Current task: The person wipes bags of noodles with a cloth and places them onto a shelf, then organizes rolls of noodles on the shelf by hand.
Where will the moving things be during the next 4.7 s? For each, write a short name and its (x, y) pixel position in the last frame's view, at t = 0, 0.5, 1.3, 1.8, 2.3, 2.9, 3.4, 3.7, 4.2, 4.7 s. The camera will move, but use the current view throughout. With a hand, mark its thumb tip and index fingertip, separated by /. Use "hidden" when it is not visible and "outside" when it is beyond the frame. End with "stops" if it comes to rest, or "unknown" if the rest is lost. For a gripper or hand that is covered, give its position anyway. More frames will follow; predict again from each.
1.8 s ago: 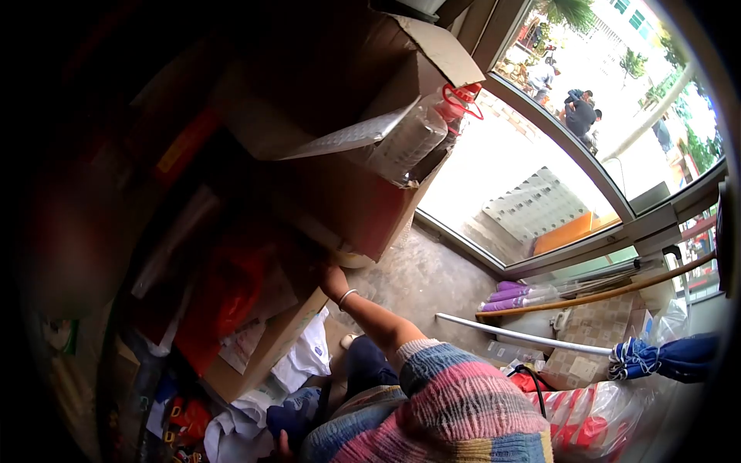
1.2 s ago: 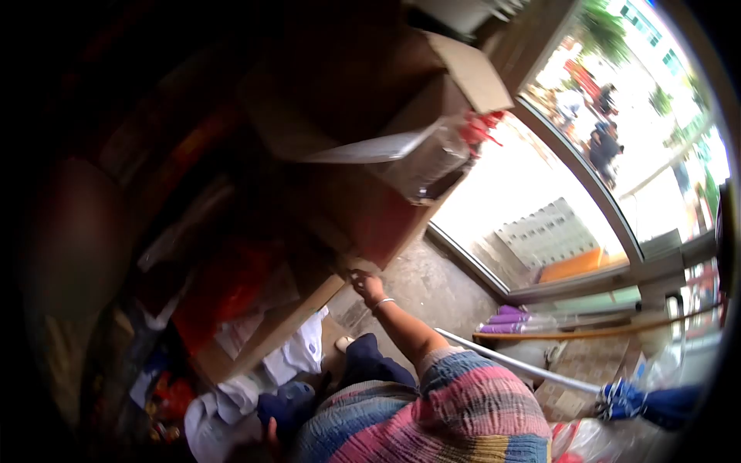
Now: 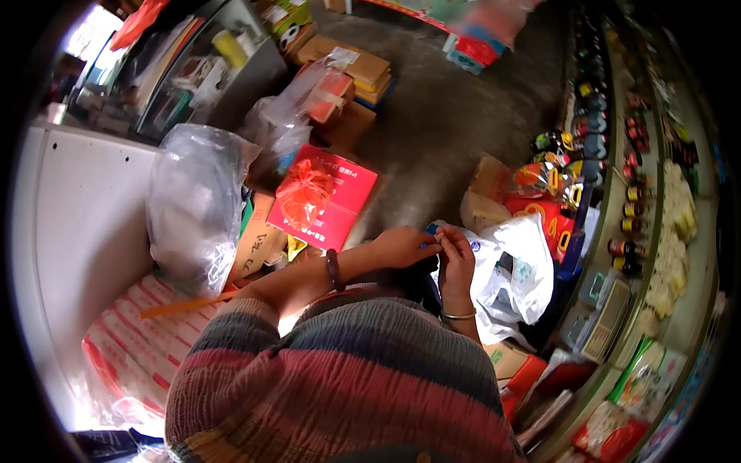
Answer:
dark blue cloth: (408, 273) (453, 154) outside outside outside outside outside outside outside (128, 29)
small white scrap: (438, 234) (441, 83) outside outside outside outside outside outside (150, 5) hidden
left hand: (439, 249)/(431, 249) (450, 124)/(450, 133) outside outside outside outside outside outside (147, 9)/(147, 7) (125, 35)/(126, 38)
right hand: (445, 239)/(446, 228) (459, 125)/(451, 116) outside outside outside outside outside outside outside (126, 31)/(126, 32)

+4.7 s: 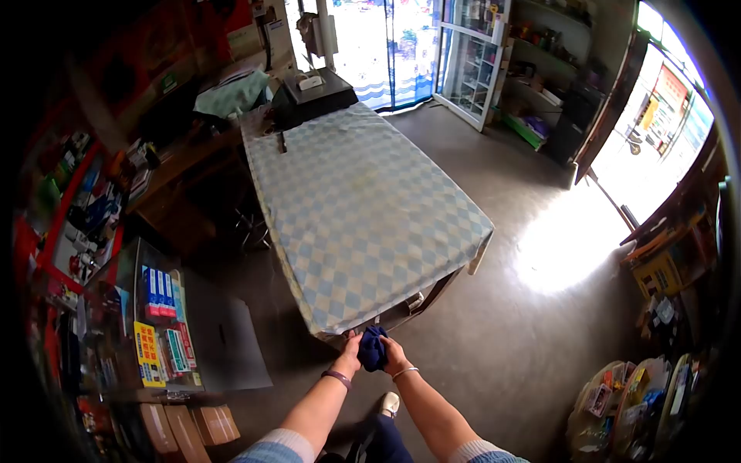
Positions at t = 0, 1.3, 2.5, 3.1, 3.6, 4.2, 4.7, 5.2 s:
dark blue cloth: (372, 348) outside hidden hidden (98, 449) hidden hidden hidden
left hand: (362, 332)/(362, 328) outside unknown
right hand: (380, 338)/(372, 337) outside unknown

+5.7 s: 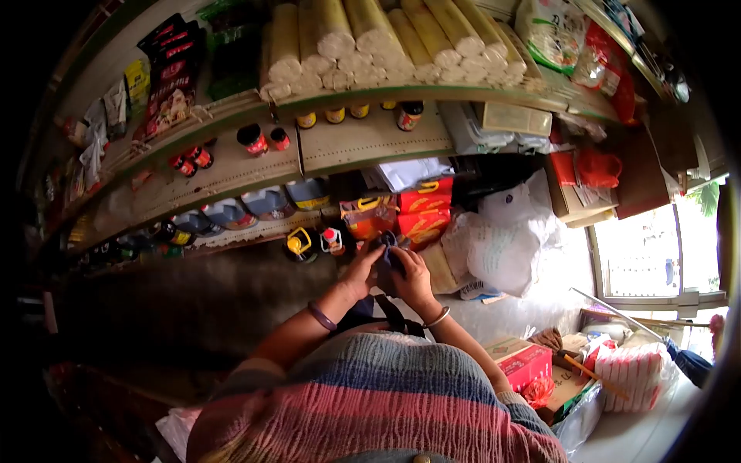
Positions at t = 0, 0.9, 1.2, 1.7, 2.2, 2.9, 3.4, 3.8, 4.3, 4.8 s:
dark blue cloth: (388, 257) (351, 147) stops
yellow noodle roll: (373, 28) (373, 28) (373, 28) (454, 12) (459, 13) (397, 91) (145, 150) (109, 150) (118, 142) (114, 141)
left hand: (378, 244)/(379, 236) (430, 108)/(432, 94) (466, 37)/(460, 16) (462, 18)/(429, 3) (472, 14)/(443, 5) (402, 100)/(389, 78) (120, 162)/(133, 141) (92, 149)/(101, 141) (105, 144)/(110, 138) (130, 87)/(132, 73)
right hand: (391, 270)/(392, 248) (474, 77)/(471, 70) (517, 38)/(520, 29) (480, 27)/(477, 22) (480, 23)/(475, 11) (436, 126)/(430, 76) (144, 166)/(147, 123) (108, 152)/(111, 149) (113, 153)/(117, 146) (205, 53)/(199, 46)

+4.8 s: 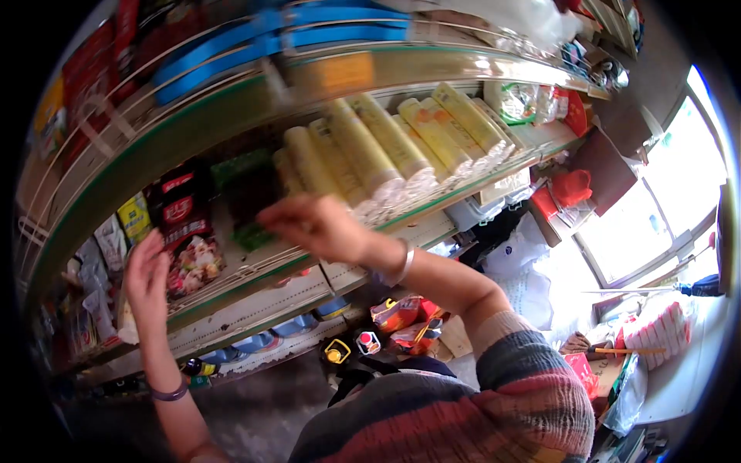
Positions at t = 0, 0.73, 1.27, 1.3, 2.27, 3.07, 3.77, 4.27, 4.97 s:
yellow noodle roll: (469, 119) (469, 112) (494, 124) (493, 122) (143, 290) (144, 277) (145, 289) stops
left hand: (162, 257)/(155, 235) (483, 124)/(481, 126) (516, 152)/(501, 128) (515, 152)/(499, 126) (119, 311)/(124, 305) (126, 311)/(128, 308) (451, 178)/(453, 158) (521, 126)/(520, 133) (528, 133)/(514, 124)
right hand: (282, 228)/(267, 216) (485, 128)/(486, 122) (520, 136)/(507, 131) (520, 135)/(506, 129) (136, 291)/(139, 301) (158, 319)/(160, 311) (483, 155)/(477, 146) (510, 137)/(512, 131) (522, 127)/(513, 131)

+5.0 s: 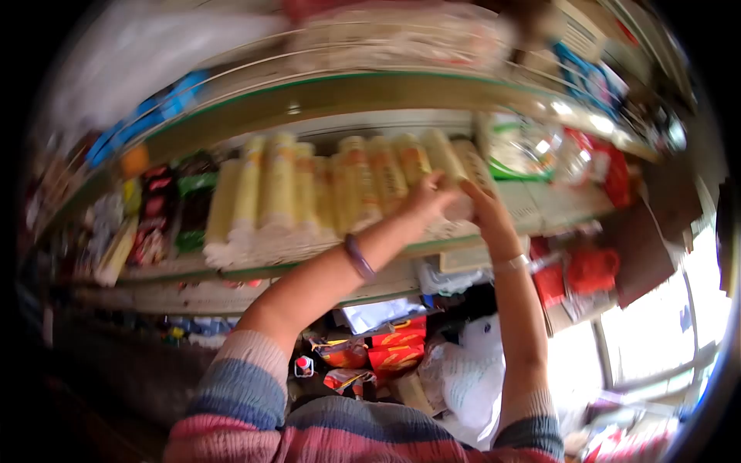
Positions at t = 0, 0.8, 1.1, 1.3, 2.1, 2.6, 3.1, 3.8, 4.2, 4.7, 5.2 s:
yellow noodle roll: (447, 172) (121, 251) (119, 256) (123, 254) stops
yellow noodle roll: (415, 163) (415, 163) (415, 163) (415, 163) (415, 163) (415, 163) (417, 169) (315, 187) (154, 246) (139, 247) (140, 244)
left hand: (459, 192)/(450, 176) (127, 281)/(112, 260) (116, 283)/(109, 267) (116, 284)/(109, 271) (132, 272)/(123, 256) (401, 227)/(404, 199) (434, 204)/(422, 185) (304, 279)/(278, 227) (136, 284)/(123, 261) (119, 282)/(110, 265) (125, 282)/(118, 265)
right hand: (466, 182)/(457, 187) (121, 255)/(130, 264) (117, 261)/(122, 268) (120, 264)/(127, 269) (174, 284)/(176, 272) (432, 216)/(441, 204) (424, 202)/(439, 195) (320, 225)/(319, 218) (140, 259)/(142, 265) (122, 262)/(131, 263) (128, 272)/(143, 266)

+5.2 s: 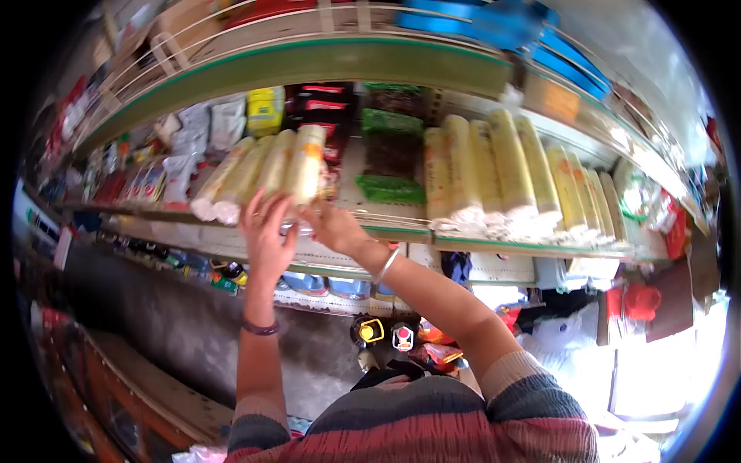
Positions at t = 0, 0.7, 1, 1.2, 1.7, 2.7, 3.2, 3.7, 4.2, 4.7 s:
yellow noodle roll: (567, 187) (567, 187) (570, 186) (567, 180) (598, 192) (231, 161) stops
left hand: (293, 226)/(291, 198) (585, 251)/(598, 233) (604, 229)/(600, 209) (607, 225)/(598, 208) (628, 259)/(642, 235) (209, 191)/(192, 163) (202, 190)/(193, 173) (256, 193)/(243, 170) (594, 246)/(598, 224) (588, 208)/(583, 211)
right hand: (300, 211)/(315, 206) (603, 230)/(602, 223) (595, 225)/(599, 219) (590, 218)/(595, 212) (625, 230)/(616, 221) (214, 157)/(216, 170) (209, 186)/(225, 191) (356, 233)/(345, 212) (604, 229)/(602, 221) (578, 210)/(586, 203)

